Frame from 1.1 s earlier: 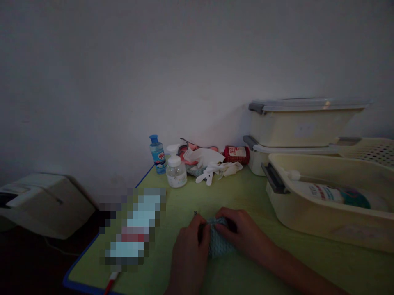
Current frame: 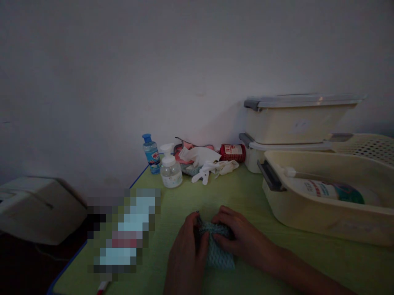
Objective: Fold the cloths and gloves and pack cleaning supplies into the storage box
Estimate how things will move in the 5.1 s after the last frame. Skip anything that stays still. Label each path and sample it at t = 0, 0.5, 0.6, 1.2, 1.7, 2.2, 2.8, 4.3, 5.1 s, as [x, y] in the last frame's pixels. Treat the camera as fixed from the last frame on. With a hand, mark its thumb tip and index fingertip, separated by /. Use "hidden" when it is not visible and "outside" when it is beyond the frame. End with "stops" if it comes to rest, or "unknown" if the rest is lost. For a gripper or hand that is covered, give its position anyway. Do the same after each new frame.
teal and dark patterned cloth: [216, 245] [217, 246] [216, 245] [215, 241] [210, 229] [218, 241] [216, 239] [215, 228] [216, 229]
left hand: [202, 231]/[198, 215] [200, 233]/[195, 213] [200, 232]/[194, 212] [202, 239]/[189, 208] [196, 237]/[195, 212] [213, 245]/[213, 235] [195, 245]/[201, 245] [206, 235]/[210, 239] [200, 232]/[198, 219]
right hand: [216, 234]/[210, 230] [213, 232]/[208, 232] [214, 233]/[208, 231] [213, 234]/[206, 229] [210, 240]/[208, 219] [212, 233]/[220, 238] [217, 263]/[205, 214] [211, 245]/[210, 210] [210, 231]/[213, 204]

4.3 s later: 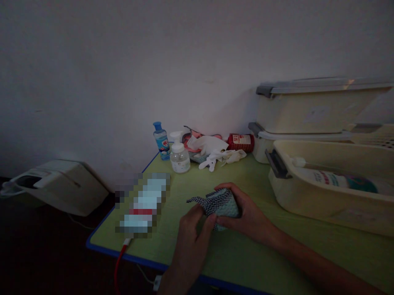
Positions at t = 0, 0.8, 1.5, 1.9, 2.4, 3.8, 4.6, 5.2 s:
teal and dark patterned cloth: [220, 206] [220, 208] [219, 215] [219, 217] [218, 214] [222, 219] [222, 217] [222, 216]
left hand: [212, 211]/[215, 216] [206, 209]/[205, 198] [203, 213]/[196, 196] [205, 216]/[205, 199] [206, 216]/[209, 200] [209, 218]/[218, 201] [210, 218]/[215, 192] [211, 220]/[215, 192]
right hand: [216, 219]/[216, 192] [216, 209]/[219, 187] [217, 214]/[212, 197] [220, 213]/[208, 206] [222, 215]/[209, 208] [227, 215]/[219, 215] [228, 215]/[223, 215] [228, 214]/[224, 213]

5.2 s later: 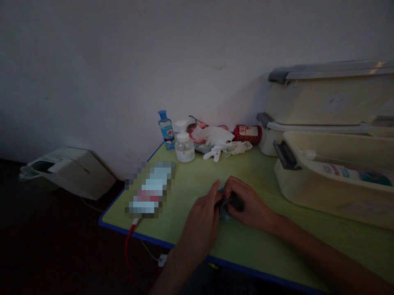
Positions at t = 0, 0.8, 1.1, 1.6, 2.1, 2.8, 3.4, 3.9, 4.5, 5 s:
left hand: [216, 207]/[220, 181] [218, 205]/[222, 179] [222, 206]/[226, 184] [223, 208]/[222, 183] [218, 207]/[211, 180] [216, 207]/[219, 190] [215, 206]/[223, 200] [214, 206]/[222, 199] [212, 207]/[220, 201] [226, 215]/[226, 204]
right hand: [233, 202]/[229, 201] [235, 199]/[232, 195] [234, 198]/[232, 194] [231, 197]/[230, 192] [225, 199]/[220, 199] [222, 207]/[217, 207] [229, 214]/[216, 189] [228, 208]/[219, 180] [225, 198]/[220, 182] [224, 197]/[229, 183]

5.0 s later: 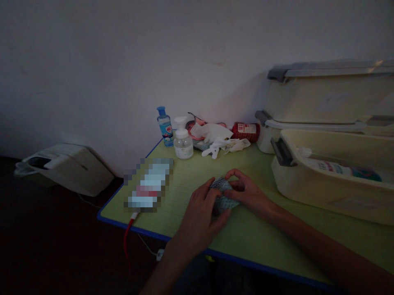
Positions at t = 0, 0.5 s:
right hand: [222, 192]/[227, 179] [220, 195]/[232, 189]

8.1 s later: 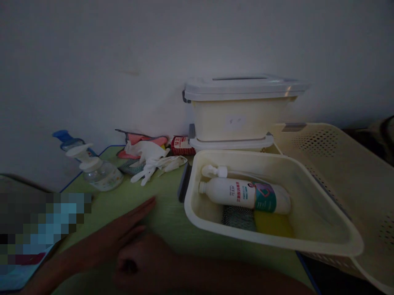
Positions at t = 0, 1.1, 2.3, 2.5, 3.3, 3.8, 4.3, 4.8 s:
translucent cream rubber glove: [172, 163] [166, 164] [144, 193] [131, 207] [125, 238] [120, 221] [122, 253] [138, 263]
white fabric glove: [148, 170] [148, 170] [157, 165] [153, 169] [126, 184] [126, 184] [126, 184] [130, 181]
right hand: [117, 278]/[119, 282] [120, 273]/[125, 275] [158, 202]/[156, 193] [149, 207]/[154, 204] [134, 223]/[144, 199] [148, 219]/[152, 206] [136, 223]/[137, 233] [151, 196]/[143, 180]

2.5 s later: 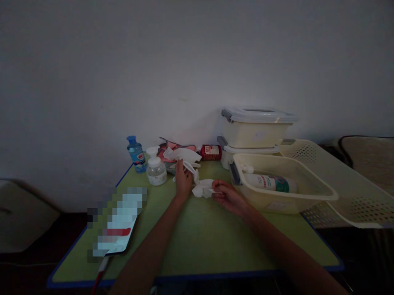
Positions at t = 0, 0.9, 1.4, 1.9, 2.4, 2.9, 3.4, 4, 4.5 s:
translucent cream rubber glove: [204, 188] [205, 208] [197, 198] [206, 217] [210, 228] [211, 225] stops
white fabric glove: [191, 170] [190, 176] [190, 176] [190, 176] [188, 175] [195, 179] [196, 182] [194, 165] [210, 152]
left hand: [192, 171]/[186, 158] [202, 187]/[198, 188] [185, 181]/[185, 181] [193, 187]/[195, 190] [200, 197]/[201, 196] [190, 177]/[186, 172] [189, 180]/[184, 176] [186, 177]/[182, 172] [189, 179]/[185, 174]
right hand: [214, 189]/[214, 188] [206, 200]/[206, 186] [213, 198]/[212, 191] [214, 196]/[210, 206] [198, 189]/[190, 177] [203, 182]/[202, 175] [206, 183]/[201, 172] [201, 170]/[194, 155] [207, 164]/[199, 154]

